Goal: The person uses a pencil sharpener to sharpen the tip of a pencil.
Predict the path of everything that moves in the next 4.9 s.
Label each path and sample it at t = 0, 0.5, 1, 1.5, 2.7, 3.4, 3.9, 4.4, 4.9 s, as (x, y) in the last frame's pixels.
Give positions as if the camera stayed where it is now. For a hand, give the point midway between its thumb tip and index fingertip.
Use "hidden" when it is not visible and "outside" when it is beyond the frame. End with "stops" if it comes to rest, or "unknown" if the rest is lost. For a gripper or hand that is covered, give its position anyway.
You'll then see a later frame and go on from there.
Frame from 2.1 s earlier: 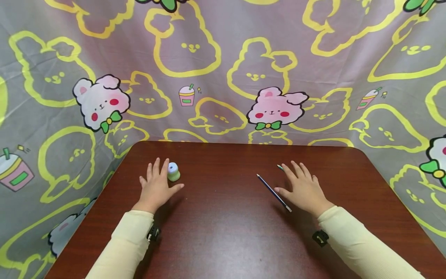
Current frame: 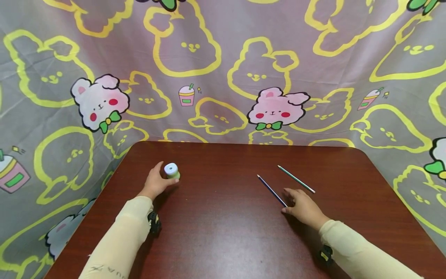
green and pale blue pencil sharpener: (173, 172) (173, 172) (173, 172) (172, 173) (176, 169) (180, 172) (184, 174) (190, 176) (197, 179)
dark blue pencil: (275, 194) (275, 194) (275, 194) (275, 193) (274, 191) (273, 187) (272, 186) (269, 186) (268, 186)
left hand: (168, 171) (169, 171) (170, 171) (171, 173) (177, 170) (182, 173) (186, 175) (191, 178) (198, 180)

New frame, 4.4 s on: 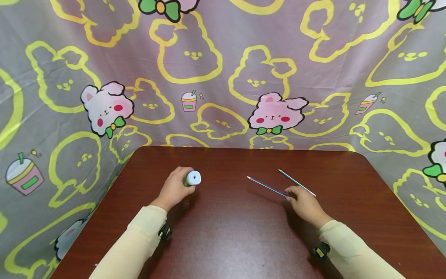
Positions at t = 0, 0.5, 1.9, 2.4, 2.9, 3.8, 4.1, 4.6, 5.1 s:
green and pale blue pencil sharpener: (192, 179) (198, 181) (210, 190) (212, 188) (212, 188) (215, 190) (217, 190) stops
dark blue pencil: (270, 188) (268, 188) (255, 190) (257, 189) (256, 189) (253, 189) (250, 190) (248, 191) (246, 191)
left hand: (193, 180) (200, 183) (211, 190) (214, 188) (215, 187) (218, 189) (219, 190) (221, 192) (222, 194)
right hand: (286, 197) (285, 197) (272, 195) (275, 194) (274, 193) (270, 192) (270, 192) (266, 192) (265, 190)

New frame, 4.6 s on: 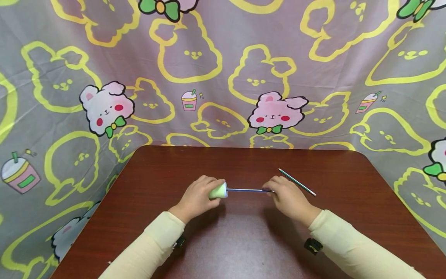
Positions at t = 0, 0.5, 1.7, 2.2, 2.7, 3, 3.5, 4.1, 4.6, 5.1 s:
right hand: (266, 191) (265, 189) (263, 190) (263, 187) (265, 188) (264, 197) (262, 187) (263, 202) (262, 188) (265, 205)

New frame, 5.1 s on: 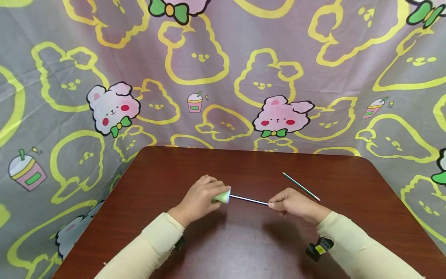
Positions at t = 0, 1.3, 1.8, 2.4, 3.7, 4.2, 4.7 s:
dark blue pencil: (252, 201) (250, 200) (250, 190) (250, 195) (250, 199) (250, 190) (249, 194)
right hand: (269, 209) (266, 208) (266, 190) (265, 196) (265, 208) (264, 192) (264, 196)

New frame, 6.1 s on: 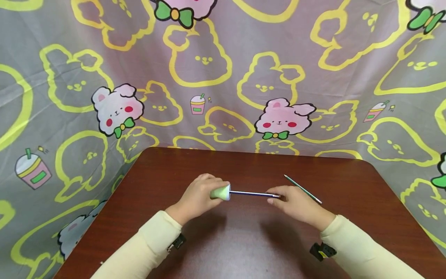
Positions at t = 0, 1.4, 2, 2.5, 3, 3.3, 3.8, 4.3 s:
right hand: (266, 200) (270, 194) (269, 201) (268, 192) (267, 197) (268, 209) (267, 195) (266, 199)

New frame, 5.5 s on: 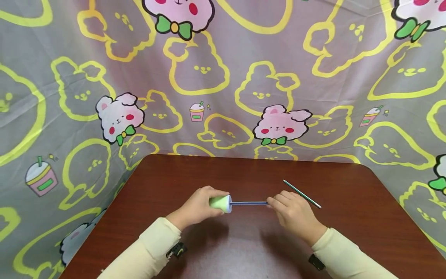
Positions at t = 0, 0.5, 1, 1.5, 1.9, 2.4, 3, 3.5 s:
right hand: (267, 202) (264, 212) (265, 200) (265, 204) (267, 215) (266, 198) (266, 207) (266, 205)

